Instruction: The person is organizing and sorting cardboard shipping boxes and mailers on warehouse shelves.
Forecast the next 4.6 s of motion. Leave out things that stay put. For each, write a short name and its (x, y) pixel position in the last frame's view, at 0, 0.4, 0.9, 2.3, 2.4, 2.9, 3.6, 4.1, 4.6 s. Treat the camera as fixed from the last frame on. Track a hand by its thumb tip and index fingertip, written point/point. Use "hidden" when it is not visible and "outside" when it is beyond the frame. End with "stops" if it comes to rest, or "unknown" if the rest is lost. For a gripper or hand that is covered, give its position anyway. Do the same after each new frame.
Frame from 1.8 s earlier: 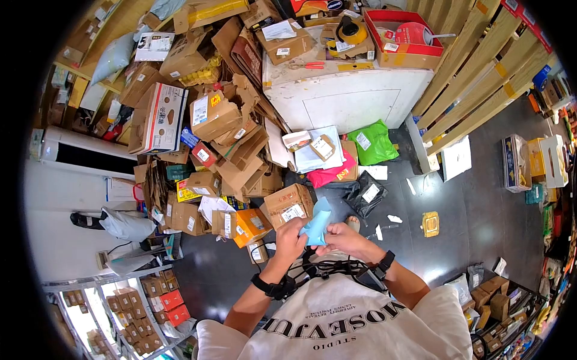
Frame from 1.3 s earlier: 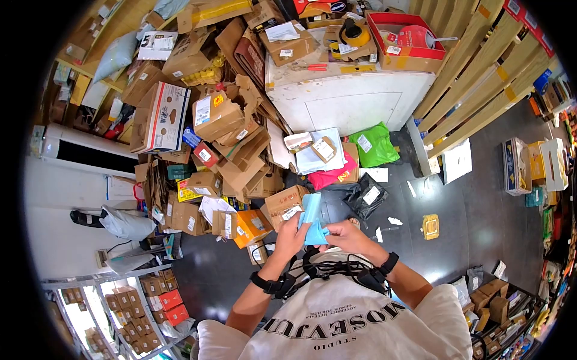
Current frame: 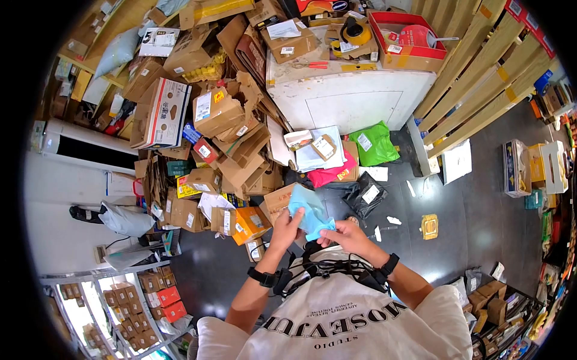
light blue plastic mailer: (311, 212) (316, 206) (311, 206) (331, 233) (329, 229) (328, 232) (338, 234) (332, 231) (338, 229)
left hand: (296, 208)/(298, 212) (322, 231)/(321, 221) (323, 230)/(322, 220) (320, 218)/(317, 215) (320, 217)/(317, 215) (319, 216)/(317, 214) (323, 235)/(332, 219) (325, 228)/(327, 225) (325, 228)/(328, 222)
right hand: (324, 229)/(320, 232) (328, 221)/(323, 227) (328, 222)/(328, 216) (326, 220)/(327, 225) (326, 219)/(327, 226) (325, 224)/(322, 227) (337, 219)/(335, 229) (332, 228)/(328, 233) (333, 218)/(332, 224)

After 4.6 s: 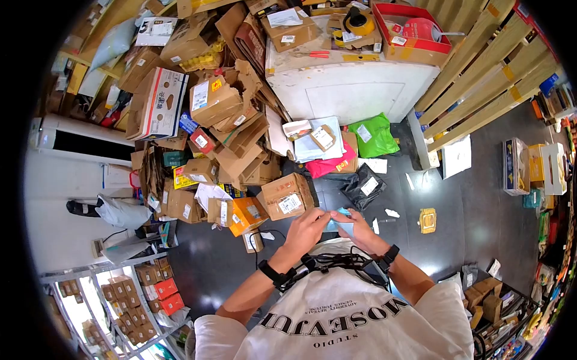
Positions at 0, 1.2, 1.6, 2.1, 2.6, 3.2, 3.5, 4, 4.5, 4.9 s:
light blue plastic mailer: (339, 222) (332, 229) (337, 227) (330, 232) (332, 230) (337, 223) (333, 226) (330, 222) stops
left hand: (325, 222)/(329, 215) (318, 216)/(322, 209) (323, 220)/(325, 212) (319, 223)/(322, 217) (320, 223)/(322, 216) (320, 225)/(325, 213) (320, 219)/(321, 211) (317, 209)/(315, 204) (320, 215)/(321, 204) (318, 210)/(319, 200)
right hand: (333, 212)/(333, 218) (331, 212)/(324, 212) (331, 210)/(324, 212) (328, 217)/(323, 218) (329, 222)/(324, 219) (334, 214)/(329, 217) (328, 216)/(323, 218) (325, 212)/(321, 216) (329, 214)/(331, 223) (328, 211)/(327, 218)

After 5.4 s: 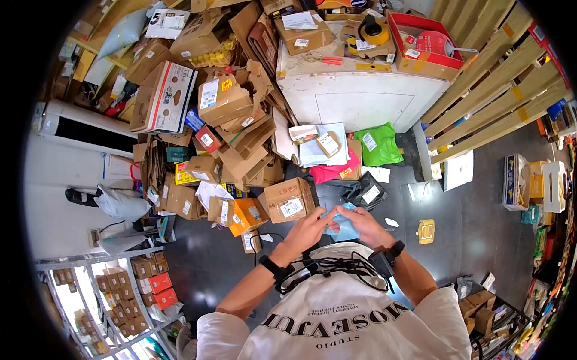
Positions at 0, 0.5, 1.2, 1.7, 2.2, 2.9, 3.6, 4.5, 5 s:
light blue plastic mailer: (342, 224) (331, 236) (280, 242) (260, 248) (264, 250) (261, 240) (257, 241) (252, 231) (243, 224)
left hand: (320, 224)/(332, 207) (315, 228)/(320, 218) (269, 240)/(272, 231) (251, 242)/(255, 239) (252, 245)/(253, 236) (246, 233)/(252, 243) (242, 235)/(242, 232) (240, 231)/(240, 223) (234, 224)/(234, 218)
right hand: (340, 206)/(332, 213) (330, 216)/(323, 222) (274, 235)/(272, 239) (256, 238)/(256, 242) (259, 236)/(260, 239) (252, 231)/(256, 235) (249, 227)/(254, 235) (242, 214)/(242, 215) (235, 213)/(235, 217)

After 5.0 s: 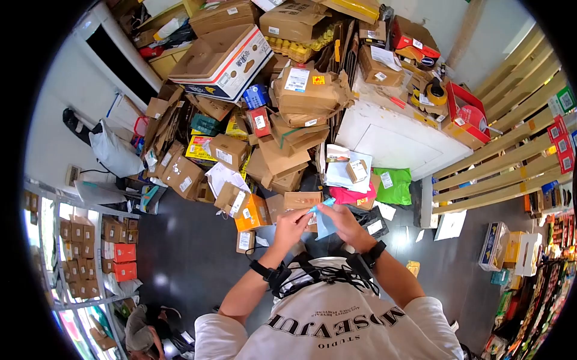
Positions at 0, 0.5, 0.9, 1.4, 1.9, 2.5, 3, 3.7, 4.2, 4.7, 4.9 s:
light blue plastic mailer: (323, 217) (328, 218) (329, 219) (325, 221) (324, 220) (331, 219) (331, 215) (331, 218) (323, 225) (330, 223) (341, 202)
left hand: (309, 215)/(311, 209) (315, 216)/(318, 215) (311, 220)/(316, 212) (315, 220)/(316, 219) (313, 216)/(311, 213) (310, 224)/(319, 211) (319, 217)/(319, 213) (317, 228)/(322, 219) (318, 233)/(321, 221) (326, 229)/(321, 227) (337, 213)/(335, 213)
right hand: (322, 203)/(315, 209) (329, 211)/(322, 212) (329, 210)/(322, 212) (327, 215)/(322, 216) (325, 216)/(318, 219) (332, 211)/(324, 212) (335, 215)/(326, 213) (336, 213)/(325, 216) (323, 225)/(320, 228) (326, 219)/(330, 228) (335, 204)/(342, 214)

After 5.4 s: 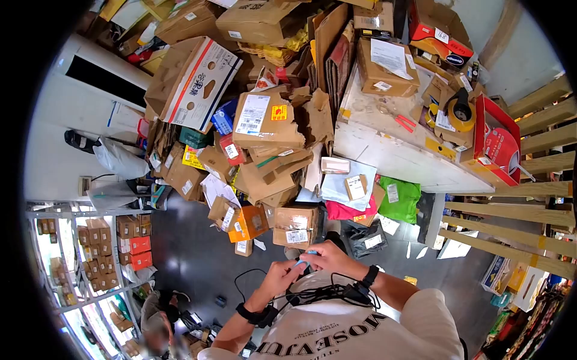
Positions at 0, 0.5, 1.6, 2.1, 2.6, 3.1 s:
light blue plastic mailer: (306, 258) (320, 211) (303, 218) (320, 195) (338, 166) (337, 161)
left hand: (301, 264)/(299, 270) (296, 236)/(297, 244) (302, 217)/(302, 223) (289, 225)/(288, 218) (261, 283)/(266, 282) (261, 285)/(265, 282)
right hand: (302, 255)/(304, 259) (334, 203)/(331, 209) (309, 211)/(310, 219) (337, 184)/(336, 191) (339, 166)/(340, 169) (343, 186)/(346, 191)

